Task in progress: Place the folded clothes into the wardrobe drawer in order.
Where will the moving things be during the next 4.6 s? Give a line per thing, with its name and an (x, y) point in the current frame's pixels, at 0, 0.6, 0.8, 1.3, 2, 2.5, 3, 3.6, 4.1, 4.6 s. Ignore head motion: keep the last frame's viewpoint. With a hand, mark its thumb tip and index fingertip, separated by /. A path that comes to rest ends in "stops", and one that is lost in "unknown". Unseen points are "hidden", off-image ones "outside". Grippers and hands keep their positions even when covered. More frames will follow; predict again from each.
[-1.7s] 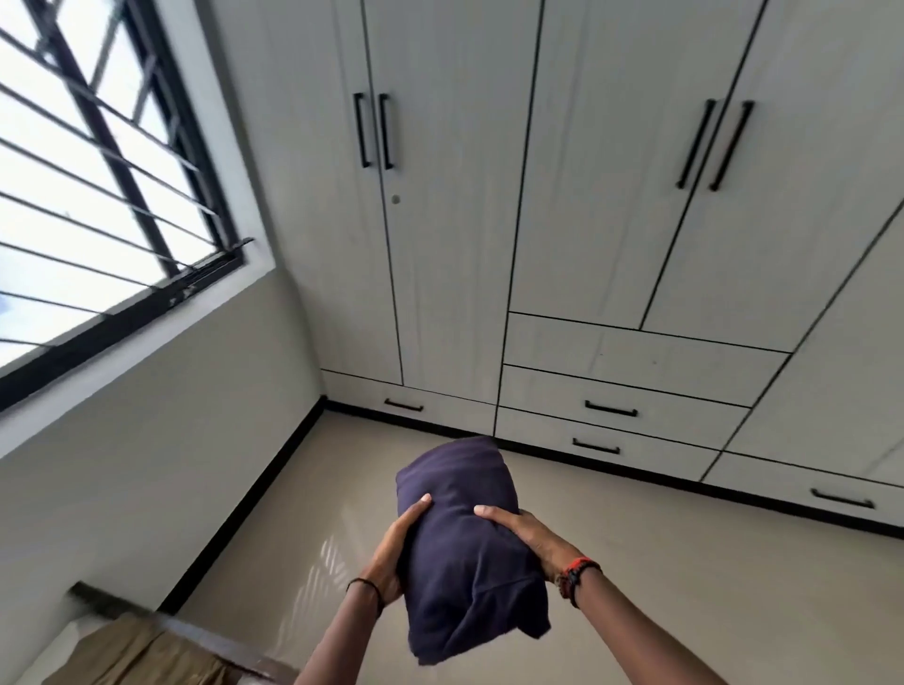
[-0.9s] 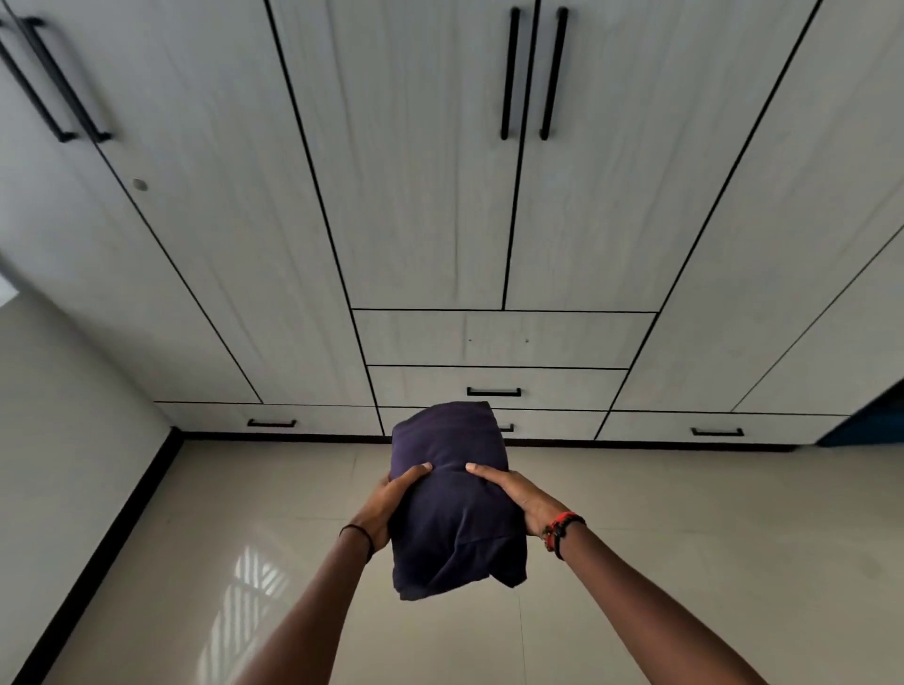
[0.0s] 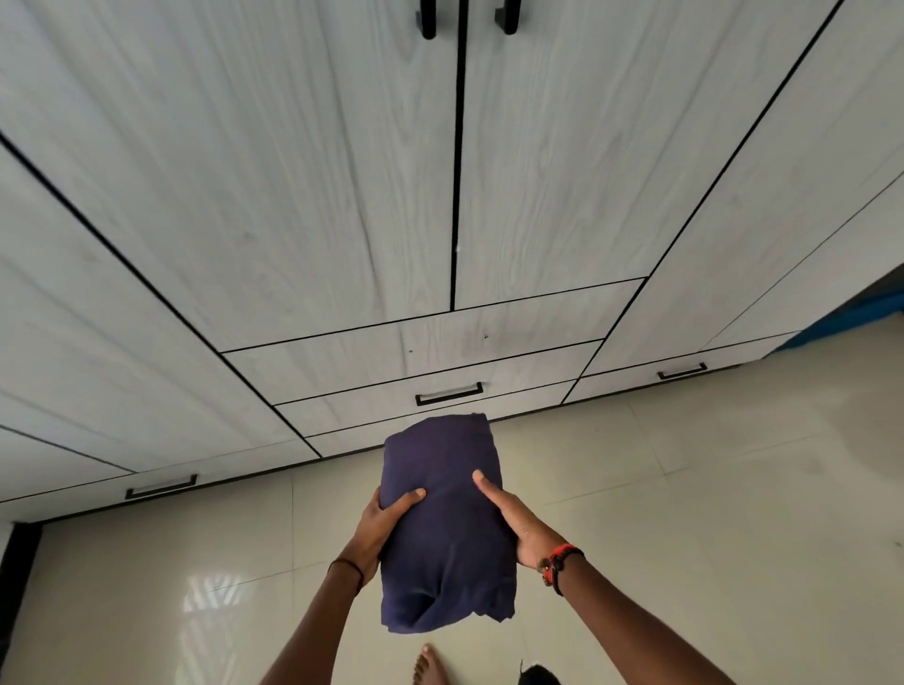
dark purple folded garment: (446, 523) (448, 473) (445, 463) (430, 476) (416, 479) (413, 474) (401, 474) (396, 493) (398, 517) (404, 533)
wide white drawer with black handle: (446, 388) (446, 388) (446, 388) (444, 388) (450, 392) (460, 411) (470, 431) (466, 443) (470, 460) (474, 472)
left hand: (428, 489)/(410, 478) (434, 448)/(419, 443) (432, 443)/(418, 437) (417, 457)/(402, 455) (401, 460)/(387, 457) (392, 457)/(385, 451) (382, 457)/(377, 458) (376, 480)/(370, 480) (381, 507)/(374, 506) (385, 524)/(378, 519)
right hand: (470, 472)/(456, 491) (496, 420)/(491, 422) (485, 406)/(476, 399) (463, 404)/(454, 396) (468, 416)/(458, 411) (474, 456)/(468, 454) (486, 505)/(479, 499) (495, 530)/(488, 523) (506, 567)/(496, 558) (514, 605)/(505, 594)

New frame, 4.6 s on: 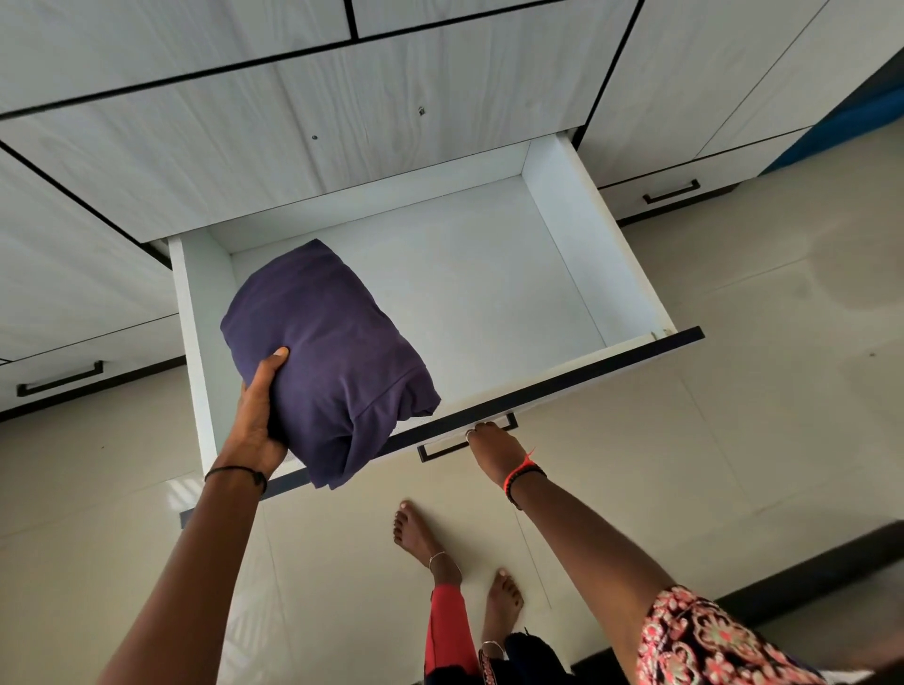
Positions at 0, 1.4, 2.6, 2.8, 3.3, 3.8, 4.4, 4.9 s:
dark purple folded garment: (328, 360) (374, 378) (352, 358) (324, 338) (315, 328) (306, 314) (292, 314) (292, 314)
wide white drawer with black handle: (431, 314) (290, 435) stops
left hand: (292, 346)/(293, 350) (340, 349)/(325, 344) (304, 309)/(296, 309) (277, 298)/(264, 293) (268, 309)/(235, 293) (268, 326)/(247, 319) (167, 502)/(151, 503) outside
right hand: (483, 438)/(473, 431) (496, 387)/(496, 392) (330, 318)/(327, 317) (302, 305)/(303, 301) (286, 305)/(307, 296) (309, 315)/(325, 304) (209, 443)/(197, 444) outside

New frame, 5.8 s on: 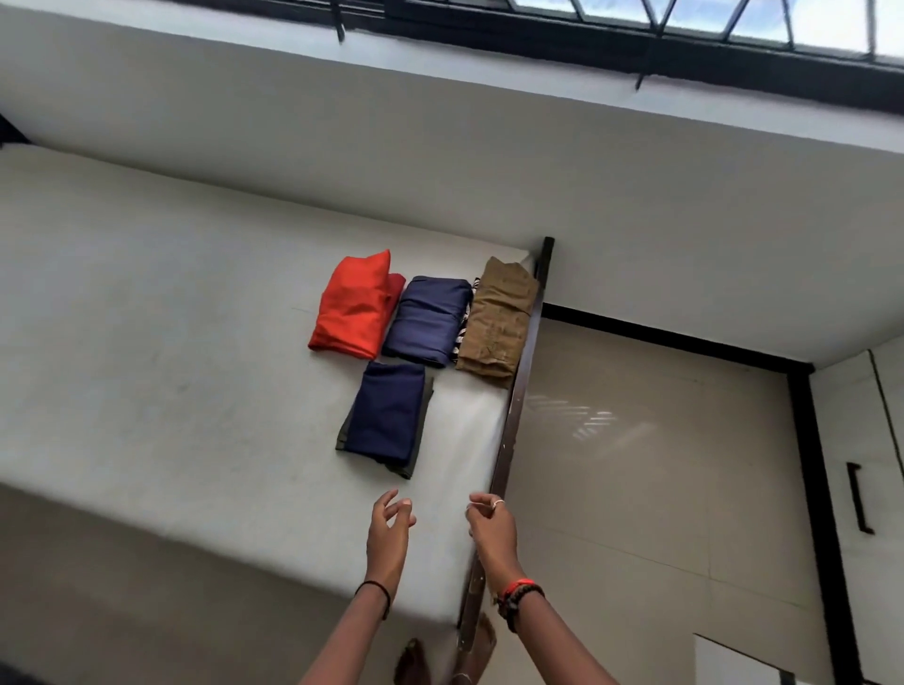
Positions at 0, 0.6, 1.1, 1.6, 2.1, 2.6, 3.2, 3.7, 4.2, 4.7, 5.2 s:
navy folded garment with grey layer: (386, 417) (386, 417) (387, 417) (387, 417) (405, 414) (505, 436) (652, 535) outside outside outside outside
left hand: (406, 504)/(401, 492) (371, 419)/(368, 417) (374, 382)/(358, 398) (374, 384)/(372, 398) (396, 381)/(392, 391) (503, 408)/(487, 408) (659, 505)/(644, 495) outside/(804, 678) outside outside outside
right hand: (470, 512)/(468, 501) (426, 417)/(442, 422) (397, 386)/(425, 400) (397, 388)/(407, 403) (408, 389)/(419, 398) (513, 409)/(525, 422) (680, 515)/(670, 526) outside outside outside outside

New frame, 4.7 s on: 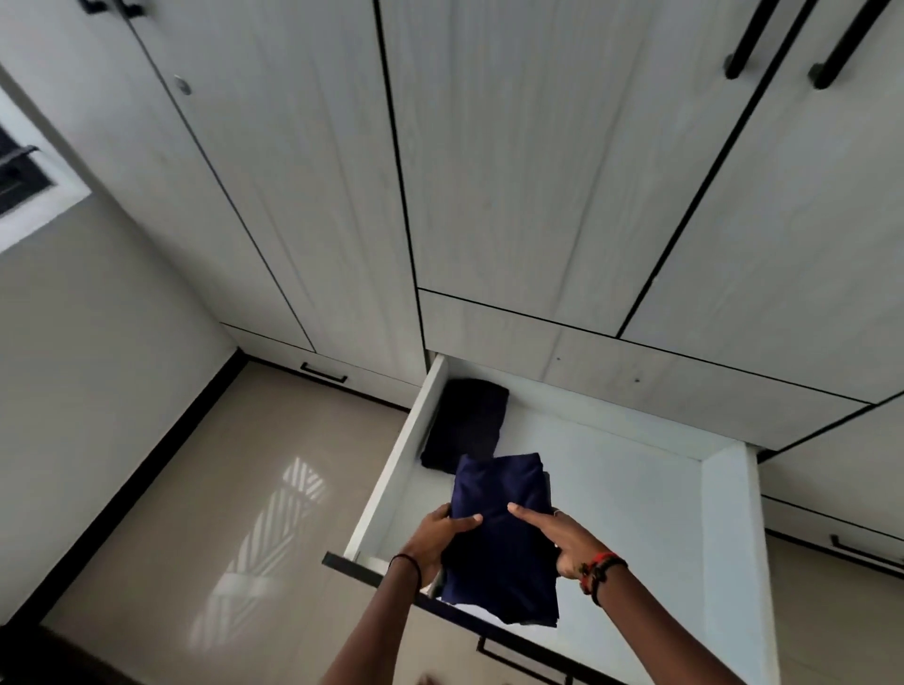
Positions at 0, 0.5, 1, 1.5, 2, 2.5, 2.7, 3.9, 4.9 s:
navy folded garment with grey layer: (501, 538) (530, 536) (538, 466) (538, 447) stops
left hand: (485, 524)/(483, 514) (526, 522)/(513, 503) (526, 461)/(520, 440) (521, 442)/(513, 426) (513, 447)/(507, 436) (466, 496)/(465, 489) (418, 536)/(419, 532) outside outside
right hand: (501, 511)/(509, 518) (534, 509)/(538, 519) (542, 449)/(548, 453) (537, 432)/(547, 437) (547, 438)/(569, 446) (497, 484)/(506, 485) (450, 518)/(460, 515) outside outside

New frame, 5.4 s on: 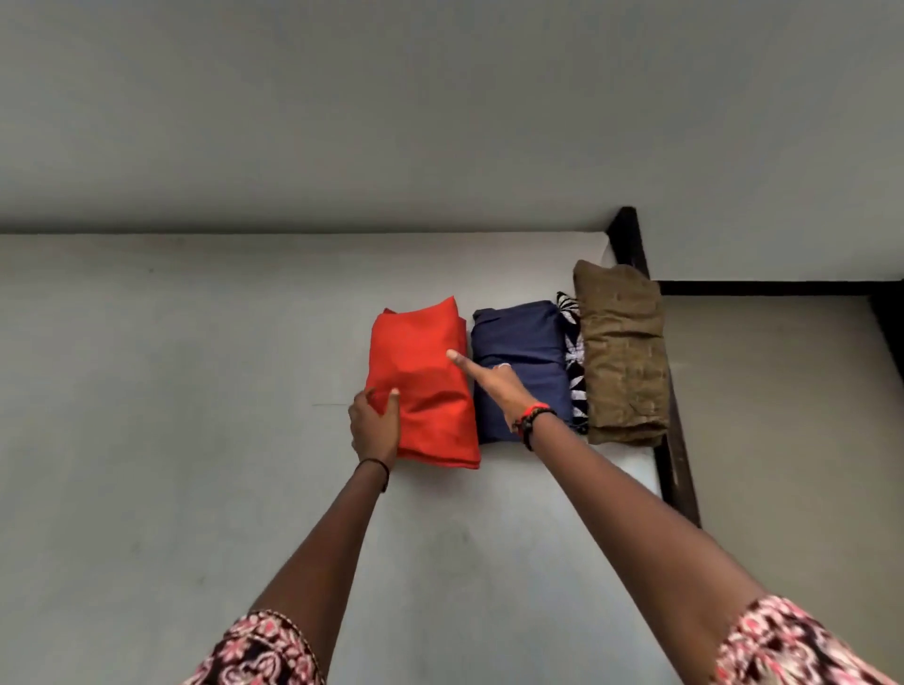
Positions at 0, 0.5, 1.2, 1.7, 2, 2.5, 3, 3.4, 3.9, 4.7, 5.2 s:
bright red folded garment: (421, 383) (420, 387) (418, 403) (508, 455) (683, 548) outside outside outside outside outside outside
left hand: (396, 390)/(375, 391) (397, 361)/(387, 373) (402, 373)/(398, 386) (498, 422)/(483, 429) (698, 520)/(650, 511) outside outside outside unknown
right hand: (449, 352)/(478, 373) (425, 347)/(448, 365) (430, 360)/(430, 376) (533, 404)/(520, 414) (736, 499)/(683, 495) outside outside unknown

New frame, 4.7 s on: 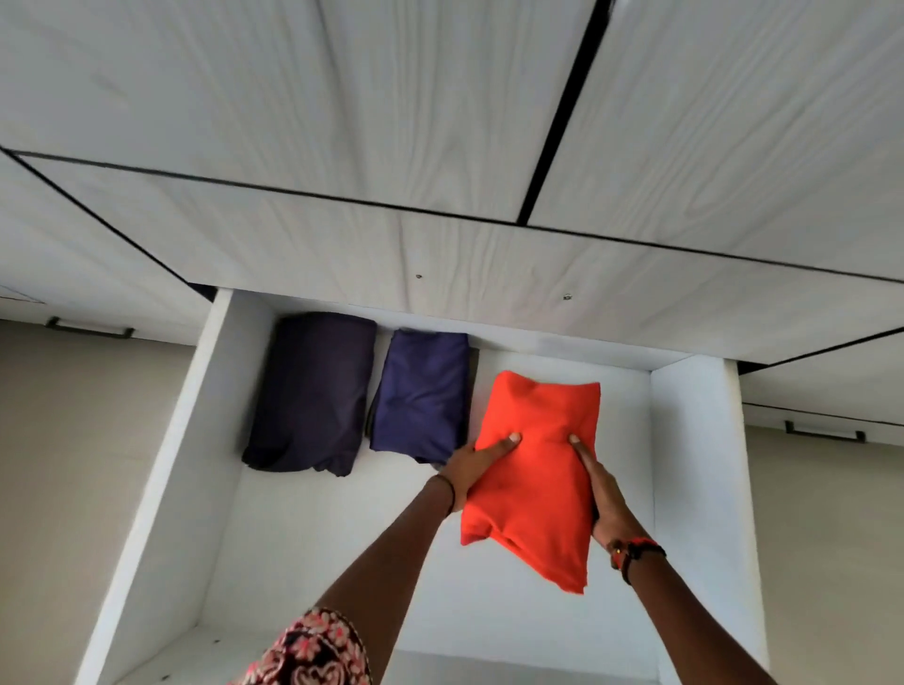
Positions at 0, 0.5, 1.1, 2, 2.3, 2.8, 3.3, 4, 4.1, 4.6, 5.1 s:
bright red folded garment: (534, 473) (526, 412) (517, 423) (517, 423) (517, 423) hidden hidden hidden hidden hidden hidden
left hand: (529, 431)/(507, 442) (512, 378)/(493, 392) (488, 410)/(462, 410) outside outside unknown
right hand: (565, 438)/(552, 454) (553, 382)/(548, 391) (593, 399)/(581, 437) outside outside unknown

